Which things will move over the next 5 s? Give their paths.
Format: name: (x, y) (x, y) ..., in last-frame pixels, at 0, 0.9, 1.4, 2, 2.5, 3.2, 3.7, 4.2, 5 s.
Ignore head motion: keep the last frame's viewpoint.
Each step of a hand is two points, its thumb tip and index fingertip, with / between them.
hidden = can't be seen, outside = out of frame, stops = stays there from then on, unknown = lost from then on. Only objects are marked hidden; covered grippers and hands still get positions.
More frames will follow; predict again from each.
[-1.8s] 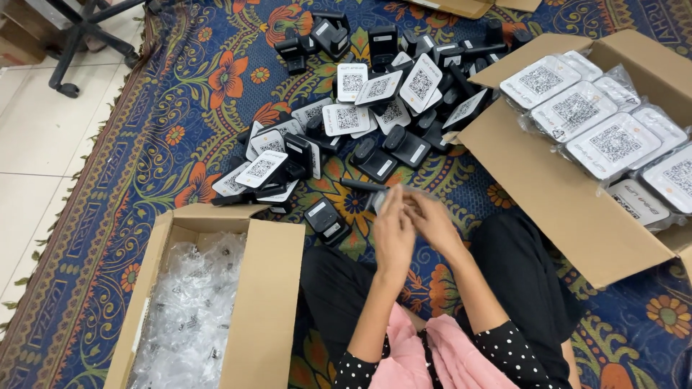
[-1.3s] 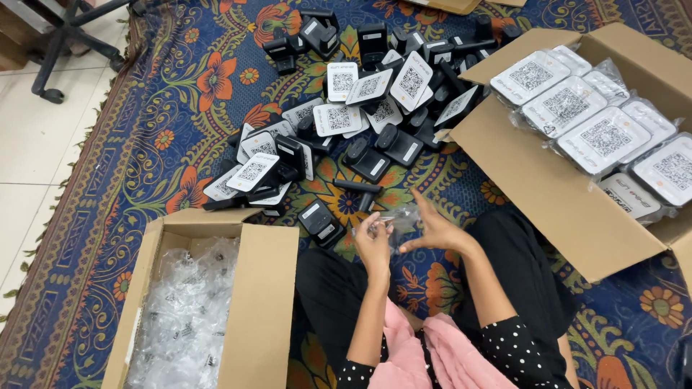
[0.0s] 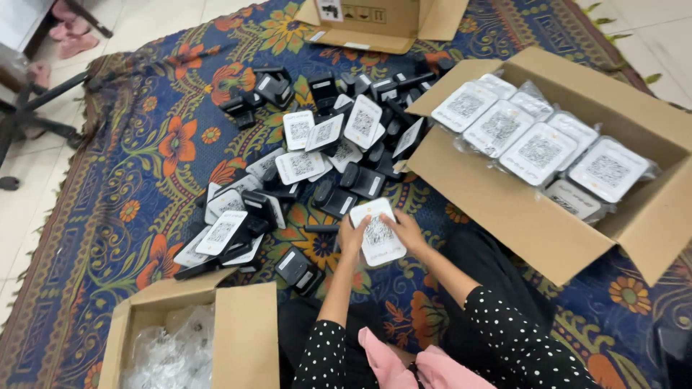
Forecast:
QR code stand in clear plastic bag: (377, 231) (582, 168) (556, 162) hidden hidden hidden hidden (560, 193) (560, 193)
clear plastic bag: hidden hidden hidden hidden (204, 322) (174, 331) (241, 268) (339, 245) (378, 268)
left hand: (369, 216)/(360, 213) (541, 185)/(544, 159) (512, 182)/(517, 157) (200, 302)/(181, 297) (228, 327)/(222, 314) (183, 340)/(170, 333) (278, 275)/(273, 264) (328, 262)/(324, 253) (432, 299)/(431, 288)
right hand: (382, 216)/(385, 220) (583, 169)/(601, 154) (561, 165)/(575, 144) (221, 314)/(209, 304) (219, 339)/(210, 333) (220, 342)/(201, 333) (300, 258)/(297, 250) (369, 243)/(375, 230) (360, 256)/(350, 240)

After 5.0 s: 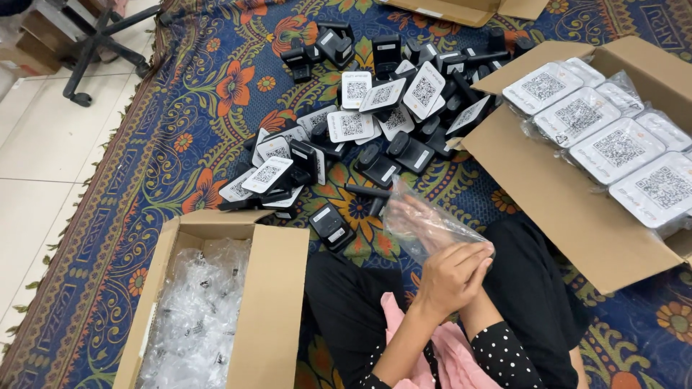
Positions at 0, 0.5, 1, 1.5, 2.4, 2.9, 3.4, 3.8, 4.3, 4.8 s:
black stand with white QR code face: (370, 197) (370, 197) (370, 197) (370, 197) (370, 197) (381, 201) (425, 186) (430, 168) (398, 214) (397, 207)
clear plastic bag: (430, 225) (442, 233) (384, 218) (372, 222) (341, 215) (315, 209) (345, 214) (361, 208) (371, 196) (370, 191)
left hand: (488, 261)/(490, 250) (390, 210)/(372, 196) (335, 200)/(335, 195) (369, 209)/(339, 193) (320, 221)/(323, 209) (317, 210)/(298, 201) (337, 224)/(339, 204) (337, 206)/(344, 181) (352, 200)/(365, 177) (393, 238)/(411, 212)
right hand: (410, 213)/(401, 197) (435, 197)/(400, 190) (440, 199)/(396, 194) (426, 198)/(391, 196) (388, 202)/(378, 206) (370, 190)/(364, 195) (424, 199)/(424, 196) (439, 191)/(430, 168) (422, 219)/(413, 201) (417, 214)/(411, 210)

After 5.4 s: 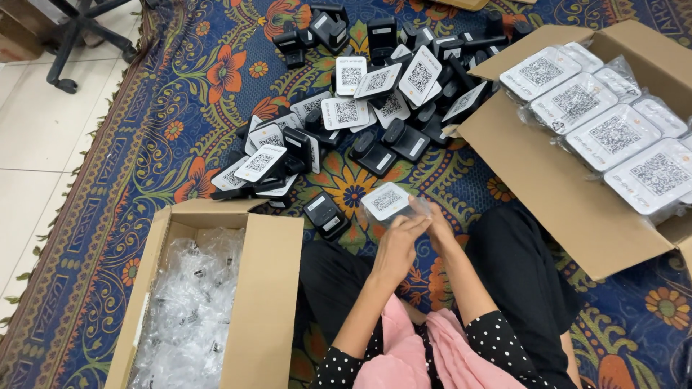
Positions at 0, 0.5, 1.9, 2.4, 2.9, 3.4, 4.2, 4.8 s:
black stand with white QR code face: (386, 202) (399, 224) (381, 214) (442, 118) outside (628, 31) (592, 27) (592, 27)
clear plastic bag: (389, 205) (397, 218) (382, 212) (443, 117) outside (629, 30) (592, 27) (592, 27)
left hand: (409, 243)/(429, 218) (396, 220)/(397, 207) (378, 211)/(376, 205) (423, 126)/(429, 130) (594, 39)/(593, 50) (601, 73)/(604, 53) (344, 123)/(338, 109) (230, 238)/(229, 238)
right hand: (411, 198)/(405, 207) (403, 191)/(382, 193) (397, 209)/(391, 202) (458, 137)/(474, 118) outside (634, 39)/(651, 28) (424, 86)/(428, 66) (225, 237)/(234, 236)

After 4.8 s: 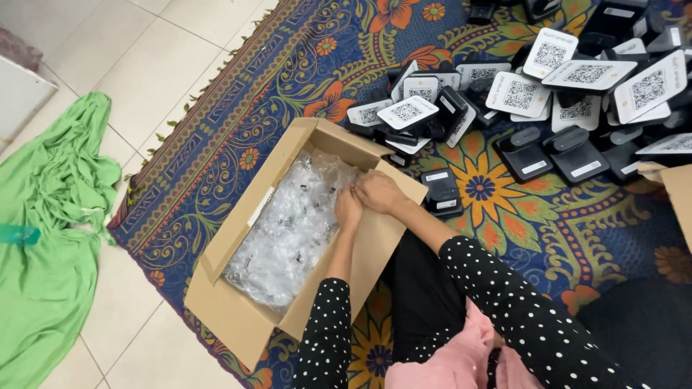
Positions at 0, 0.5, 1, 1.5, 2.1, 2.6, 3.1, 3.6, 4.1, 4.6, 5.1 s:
clear plastic bag: hidden hidden (330, 187) (363, 160) (545, 213) (532, 224) (540, 220) (528, 207) (602, 270) (591, 269) (530, 205)
left hand: (351, 188)/(349, 186) (350, 200)/(344, 193) (338, 193)/(334, 188) (383, 167)/(383, 162) (519, 198)/(529, 191) (507, 197)/(513, 196) (513, 208)/(516, 211) (585, 245)/(584, 240) (643, 295)/(650, 274) (543, 200)/(541, 196) (483, 143)/(480, 140)
right hand: (354, 190)/(361, 191) (358, 193)/(365, 194) (359, 192)/(363, 189) (393, 217)/(390, 193) (597, 221)/(553, 216) (600, 226)/(612, 213) (563, 241)/(576, 236) (544, 241)/(539, 228) (593, 228)/(588, 203) (629, 242)/(555, 208) (574, 242)/(589, 205)

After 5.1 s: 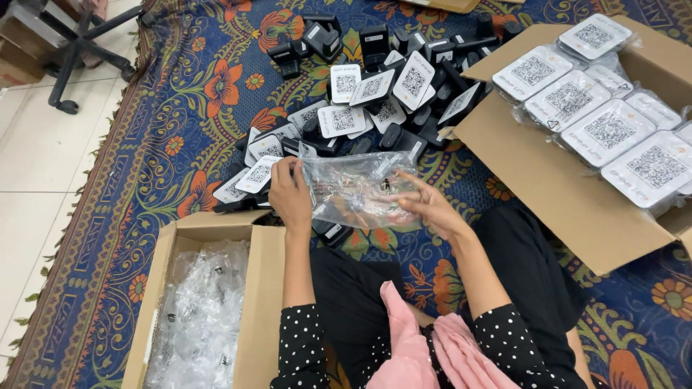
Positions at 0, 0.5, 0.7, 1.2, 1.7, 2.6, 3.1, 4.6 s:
black stand with white QR code face: (332, 230) (332, 230) (332, 230) (332, 230) (332, 230) (386, 217) (392, 224) (413, 207)
clear plastic bag: (359, 189) (394, 181) (391, 182) (386, 204) (355, 197) (336, 182) (365, 181) (385, 188)
left hand: (297, 163)/(294, 162) (410, 182)/(383, 163) (389, 176)/(374, 166) (391, 191)/(363, 166) (325, 193)/(333, 191) (313, 188)/(308, 173) (337, 191)/(332, 168) (373, 187)/(383, 172)
right hand: (401, 199)/(401, 168) (396, 206)/(393, 168) (392, 209)/(386, 171) (385, 214)/(381, 164) (403, 176)/(411, 159) (381, 213)/(400, 197) (405, 246)/(399, 205) (435, 205)/(429, 199)

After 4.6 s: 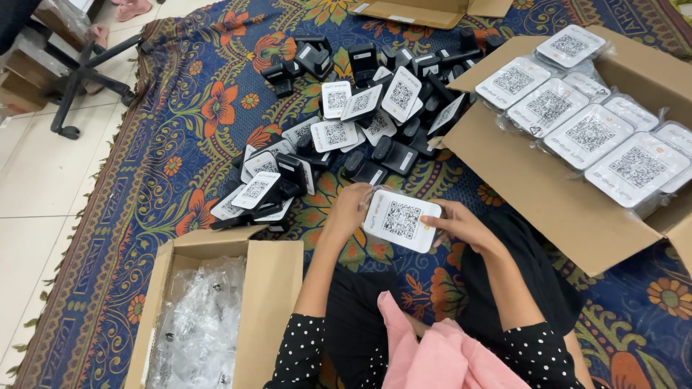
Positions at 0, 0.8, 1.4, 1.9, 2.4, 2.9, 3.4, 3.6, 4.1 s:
black stand with white QR code face: (401, 219) (373, 214) (372, 243) (367, 254) (373, 248) (389, 206) (599, 53) (659, 28) (666, 20)
clear plastic bag: (374, 202) (376, 213) (376, 230) (372, 246) (376, 249) (389, 212) (569, 81) (620, 61) (622, 58)
left hand: (362, 202)/(371, 187) (402, 234)/(422, 216) (359, 220)/(349, 209) (362, 222)/(358, 216) (371, 244)/(369, 232) (372, 196)/(376, 199) (542, 118)/(545, 119) (584, 103)/(575, 95) (603, 96)/(607, 73)
right hand: (422, 217)/(417, 211) (405, 219)/(400, 212) (373, 225)/(372, 198) (366, 229)/(364, 226) (377, 225)/(376, 213) (391, 201)/(399, 188) (588, 84)/(628, 69) (642, 58)/(666, 45) (633, 55)/(670, 46)

